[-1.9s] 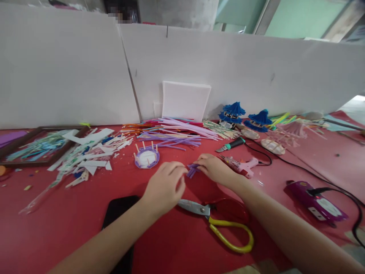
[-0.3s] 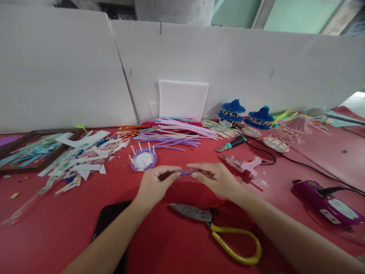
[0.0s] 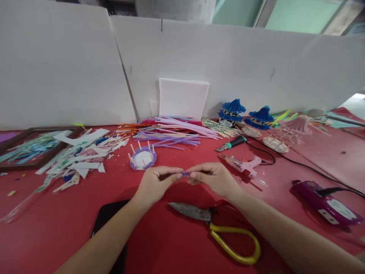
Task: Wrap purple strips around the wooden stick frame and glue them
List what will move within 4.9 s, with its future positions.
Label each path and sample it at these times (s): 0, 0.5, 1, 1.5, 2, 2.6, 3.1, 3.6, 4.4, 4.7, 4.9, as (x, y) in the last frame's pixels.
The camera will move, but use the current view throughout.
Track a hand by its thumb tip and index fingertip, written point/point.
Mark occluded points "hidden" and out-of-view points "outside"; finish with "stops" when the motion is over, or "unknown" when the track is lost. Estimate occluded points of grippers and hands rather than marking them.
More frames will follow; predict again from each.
small bunch of short purple strips: (186, 174) (187, 175) (198, 167) (193, 169) (186, 171) (189, 171) (190, 175) (185, 174) (190, 174) stops
left hand: (181, 175)/(183, 172) (181, 177)/(186, 175) (169, 168)/(174, 166) (190, 182)/(190, 178) (186, 172)/(181, 174) (191, 181)/(185, 181) (194, 187)/(188, 190) (190, 176)/(185, 179) (194, 185)/(185, 183) stops
right hand: (189, 175)/(186, 172) (190, 175)/(188, 175) (204, 167)/(201, 168) (195, 177)/(189, 182) (196, 173)/(190, 166) (191, 174)/(193, 174) (193, 172)/(192, 170) (202, 176)/(189, 174) (189, 176)/(192, 182) (188, 177)/(192, 182) (187, 179)/(189, 183)

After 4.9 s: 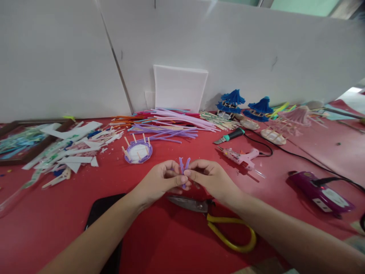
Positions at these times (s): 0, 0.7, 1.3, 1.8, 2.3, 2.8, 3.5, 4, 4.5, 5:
small bunch of short purple strips: (184, 170) (192, 170) (192, 171) (191, 173) (186, 168) (182, 174) (181, 178) (187, 172) (188, 174) (186, 169)
left hand: (190, 179)/(179, 176) (190, 185)/(186, 173) (186, 176)/(184, 179) (188, 183)/(182, 179) (173, 171)/(174, 172) (170, 172)/(171, 173) (183, 173)/(182, 178) (191, 181)/(188, 185) (189, 179)/(187, 184) (189, 177)/(184, 180)
right hand: (183, 172)/(185, 176) (192, 164)/(192, 167) (191, 169)/(191, 172) (185, 178)/(186, 177) (195, 165)/(189, 168) (189, 171)/(184, 176) (190, 174)/(182, 180) (184, 176)/(183, 168) (185, 174)/(187, 173) (183, 177)/(186, 169)

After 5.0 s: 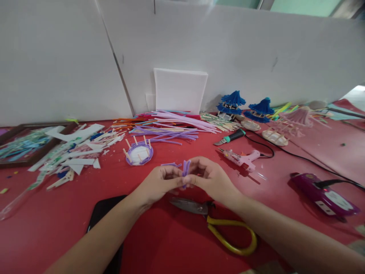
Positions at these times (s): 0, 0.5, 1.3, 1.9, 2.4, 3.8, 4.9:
scissors with yellow and red handles: (209, 212) (209, 212) (209, 212) (209, 212) (209, 212) (185, 165) (209, 169)
small bunch of short purple strips: (186, 171) (180, 164) (186, 173) (185, 174) (170, 157) (142, 150) (172, 149)
left hand: (189, 179)/(184, 182) (184, 174)/(178, 173) (189, 181)/(187, 184) (191, 183)/(188, 184) (172, 161)/(170, 164) (143, 154)/(138, 155) (175, 152)/(175, 151)
right hand: (183, 179)/(186, 171) (185, 182)/(181, 181) (187, 177)/(187, 172) (186, 175)/(186, 174) (238, 219)/(227, 213) (176, 175)/(194, 174) (214, 178)/(222, 181)

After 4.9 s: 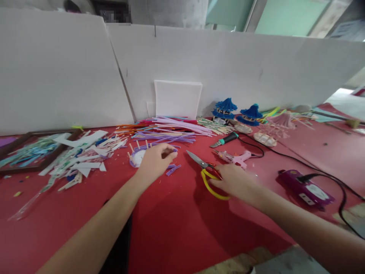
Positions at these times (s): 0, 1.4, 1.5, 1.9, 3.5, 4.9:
round purple frame with wooden sticks: (139, 157) (142, 153) (142, 152) (169, 160) (162, 164) (155, 160)
pink hot glue gun: (235, 159) (228, 142) (229, 143) (223, 160) hidden (212, 174)
small bunch of short purple strips: (173, 151) (178, 157) stops
right hand: (211, 176)/(218, 179) (219, 150)/(222, 152) (218, 152)/(221, 155) (211, 165)/(211, 164) unknown

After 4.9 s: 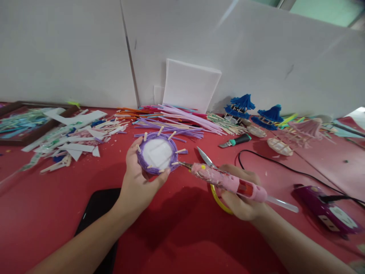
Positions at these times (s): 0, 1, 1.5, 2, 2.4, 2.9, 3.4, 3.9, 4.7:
round purple frame with wooden sticks: (157, 153) (158, 154) (158, 154) (158, 154) (149, 149) (146, 149) (144, 148) (149, 148) (139, 145)
pink hot glue gun: (227, 180) (232, 172) (231, 172) (230, 170) (214, 169) (234, 164) (232, 190) stops
loose short purple strips: (173, 165) (173, 165) (173, 165) (173, 165) (173, 165) (173, 165) (173, 165) (173, 149) (176, 167)
left hand: (169, 168)/(144, 139) (169, 168)/(145, 139) (169, 169)/(146, 139) (169, 169)/(146, 139) (163, 161)/(137, 139) (159, 158)/(136, 140) (159, 159)/(135, 141) (158, 157)/(138, 140) (151, 152)/(128, 141)
right hand: (222, 188)/(225, 193) (221, 179)/(224, 185) (220, 177)/(224, 184) (221, 178)/(226, 185) (218, 182)/(215, 167) (239, 176)/(238, 162) (222, 172)/(208, 163) (182, 163)/(176, 163) (179, 157)/(168, 157)

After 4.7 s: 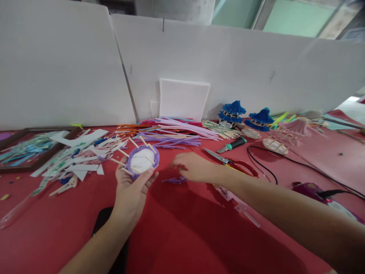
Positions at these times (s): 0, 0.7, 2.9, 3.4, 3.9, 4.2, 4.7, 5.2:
round purple frame with wooden sticks: (142, 161) (141, 161) (154, 165) (153, 174) (160, 175) (158, 178) stops
loose short purple strips: (176, 180) (176, 180) (176, 180) (179, 176) (186, 179) stops
left hand: (153, 167)/(132, 158) (152, 166)/(130, 156) (123, 161)/(147, 155) (137, 165)/(153, 158) (143, 163)/(160, 159) (143, 168)/(158, 162) (144, 166)/(158, 161) (148, 170)/(158, 167)
right hand: (180, 167)/(170, 168) (173, 150)/(169, 150) (209, 172)/(200, 174) (188, 180)/(186, 178) (193, 177)/(186, 177) (193, 175)/(191, 177) (195, 172)/(194, 174) (198, 171)/(198, 170)

